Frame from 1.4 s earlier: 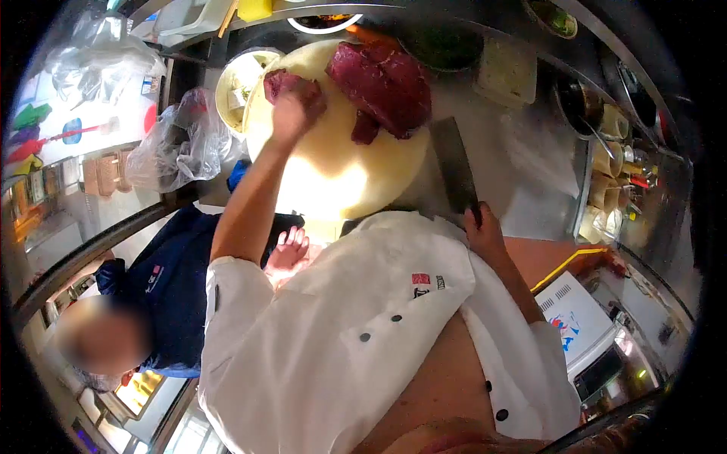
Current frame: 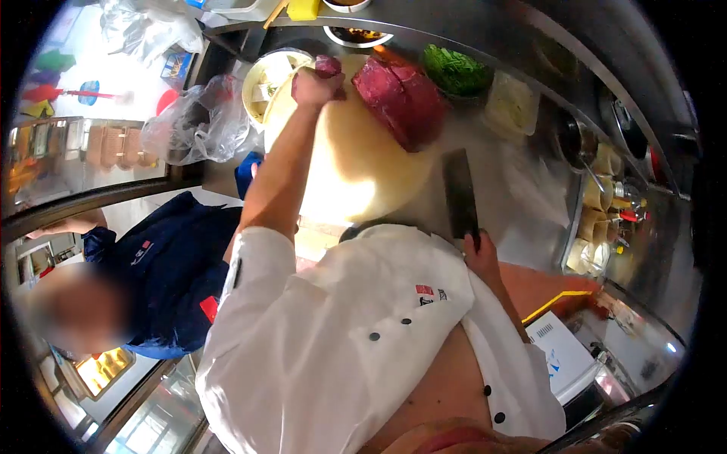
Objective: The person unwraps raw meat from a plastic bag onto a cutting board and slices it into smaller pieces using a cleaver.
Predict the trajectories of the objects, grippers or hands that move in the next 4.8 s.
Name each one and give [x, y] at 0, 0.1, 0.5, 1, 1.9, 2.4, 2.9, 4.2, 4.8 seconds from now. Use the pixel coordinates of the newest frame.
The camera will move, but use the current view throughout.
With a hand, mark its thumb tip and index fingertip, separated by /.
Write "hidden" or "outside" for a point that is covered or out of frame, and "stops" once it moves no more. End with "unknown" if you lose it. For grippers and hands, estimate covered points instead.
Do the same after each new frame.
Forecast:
large slab of raw meat: [400, 100] [400, 100] [404, 101] [408, 101] [339, 163] stops
cleaver: [460, 196] [457, 195] [463, 190] [475, 188] [461, 218] [428, 163] [425, 162] [425, 155] [423, 156]
small chunk of raw meat: [328, 68] [331, 71] [348, 63] stops
left hand: [343, 83]/[322, 79] [343, 85]/[317, 80] [380, 73]/[374, 62] [395, 83]/[387, 66] [299, 141]/[284, 136] [350, 189]/[350, 187] [332, 195]/[317, 190] [340, 270]/[331, 239] [343, 255]/[333, 245]
right hand: [468, 236]/[471, 237] [466, 236]/[470, 237] [469, 234]/[472, 236] [476, 230]/[478, 234] [467, 256]/[469, 257] [447, 202]/[452, 199] [446, 197]/[452, 191] [447, 182]/[454, 181] [445, 186]/[449, 180]

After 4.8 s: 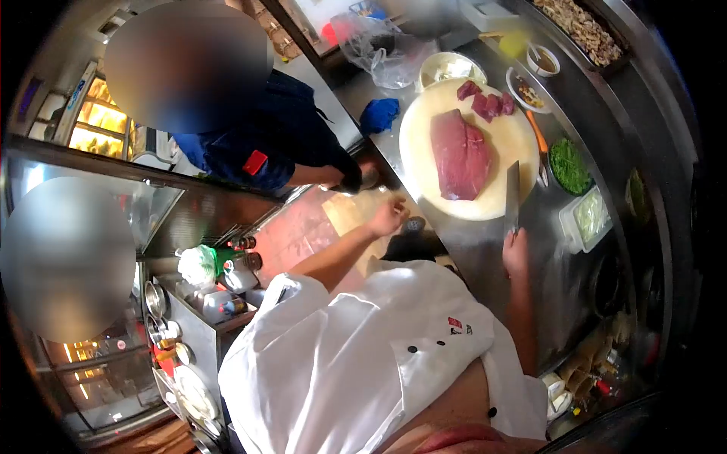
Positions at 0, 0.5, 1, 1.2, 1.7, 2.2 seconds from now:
cleaver: [512, 197] [508, 192] [508, 189] [516, 177] [514, 169] [516, 175]
left hand: [407, 213]/[403, 203] [430, 142]/[424, 131] [404, 166]/[402, 158] [386, 189]/[384, 183] [409, 185]/[406, 181] [440, 268]/[439, 258]
right hand: [510, 232]/[514, 233] [502, 231]/[506, 237] [498, 228]/[502, 230] [508, 214]/[518, 215] [508, 211]/[518, 198] [483, 266]/[483, 259]

